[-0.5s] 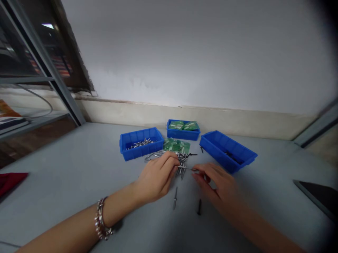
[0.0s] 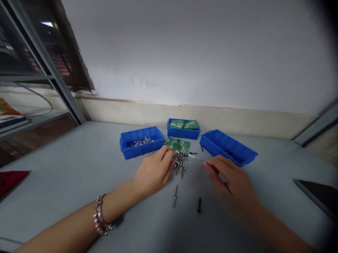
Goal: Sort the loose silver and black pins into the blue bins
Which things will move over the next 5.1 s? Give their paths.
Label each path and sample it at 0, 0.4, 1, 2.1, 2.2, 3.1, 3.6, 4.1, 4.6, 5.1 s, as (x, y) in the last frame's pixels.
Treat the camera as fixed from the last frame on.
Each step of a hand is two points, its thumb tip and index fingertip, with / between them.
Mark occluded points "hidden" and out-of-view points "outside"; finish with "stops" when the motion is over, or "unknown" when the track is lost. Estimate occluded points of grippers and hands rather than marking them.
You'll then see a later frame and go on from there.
silver pin: (204, 165) (226, 149) (232, 151) hidden hidden hidden hidden hidden hidden hidden
left hand: (173, 162)/(176, 157) (151, 162)/(159, 158) (152, 159)/(157, 159) (168, 160)/(172, 162) (173, 163)/(175, 166) (176, 166)/(177, 167) (178, 168)/(177, 169) (178, 167)/(176, 169) (178, 167)/(176, 170) (180, 171)/(178, 173)
right hand: (206, 166)/(202, 169) (231, 153)/(235, 165) (237, 154)/(240, 163) (204, 164)/(200, 156) (194, 174)/(190, 167) (196, 173)/(190, 175) (195, 173)/(189, 176) (195, 174)/(189, 177) (239, 147)/(233, 145) (225, 150)/(224, 151)

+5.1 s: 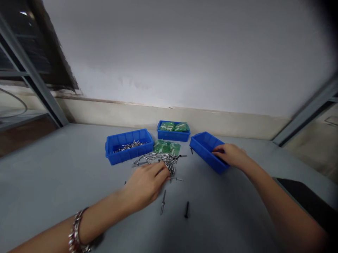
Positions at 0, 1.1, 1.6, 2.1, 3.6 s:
right hand: (213, 152)/(212, 154) (215, 152)/(209, 147) (216, 154)/(208, 153) (216, 152)/(211, 153) unknown

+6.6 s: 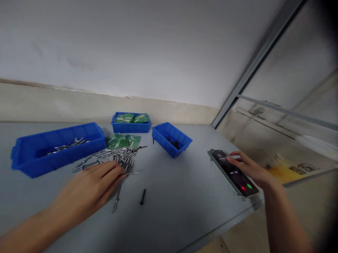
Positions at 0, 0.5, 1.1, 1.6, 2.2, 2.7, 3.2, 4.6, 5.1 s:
right hand: (226, 156)/(229, 156) (222, 161)/(229, 157) (205, 126)/(207, 122) (183, 134)/(181, 132) (188, 136)/(179, 137) (188, 136)/(177, 136) (188, 136)/(177, 136) (170, 143)/(173, 139) (174, 147)/(171, 145)

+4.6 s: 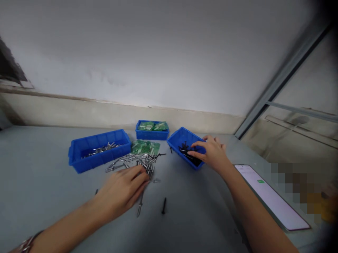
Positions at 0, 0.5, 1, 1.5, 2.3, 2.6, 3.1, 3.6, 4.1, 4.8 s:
silver pin: hidden hidden hidden hidden hidden hidden (189, 143) (149, 175) stops
left hand: (147, 181)/(147, 182) (146, 182)/(145, 184) (146, 182)/(146, 183) (146, 182)/(145, 184) (146, 183)/(145, 185) (146, 182)/(145, 183) (145, 184)/(146, 179) (141, 178)/(144, 172) (140, 176)/(142, 173) (140, 176)/(141, 173)
right hand: (190, 151)/(192, 148) (193, 157)/(191, 154) (196, 153)/(195, 154) (197, 153)/(194, 151) (193, 154)/(190, 156) (194, 155)/(191, 157) (194, 145)/(193, 147) (159, 171)/(158, 173) (157, 174)/(155, 174) (158, 174)/(154, 176)

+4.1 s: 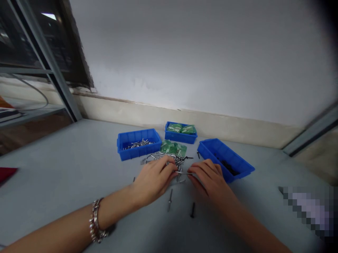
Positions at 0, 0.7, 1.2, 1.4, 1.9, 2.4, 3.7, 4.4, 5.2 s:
left hand: (176, 172)/(176, 170) (176, 172)/(175, 170) (176, 174)/(176, 173) (175, 173)/(174, 173) (145, 135)/(140, 137) (143, 134)/(139, 136) (146, 138)/(142, 140) stops
right hand: (191, 175)/(188, 175) (192, 175)/(187, 176) (190, 178)/(185, 181) (193, 175)/(188, 179) (216, 162)/(217, 159) (222, 172)/(219, 171) (225, 172)/(213, 163) (226, 172)/(217, 164) (227, 170)/(218, 160)

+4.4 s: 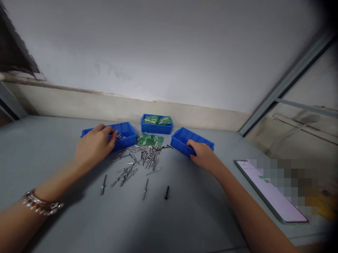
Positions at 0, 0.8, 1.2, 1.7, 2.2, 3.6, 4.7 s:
silver pin: hidden hidden hidden hidden (192, 136) (158, 162) (157, 162)
left hand: (116, 132)/(112, 136) (117, 133)/(114, 136) (117, 134)/(114, 137) (118, 133)/(113, 137) (117, 134)/(114, 135) (149, 163)/(149, 165) (149, 163)/(148, 162)
right hand: (195, 155)/(187, 150) (195, 154)/(188, 146) (195, 152)/(189, 144) (189, 147)/(191, 140) (196, 136)/(200, 130) (160, 165)/(161, 166) (164, 162)/(159, 165)

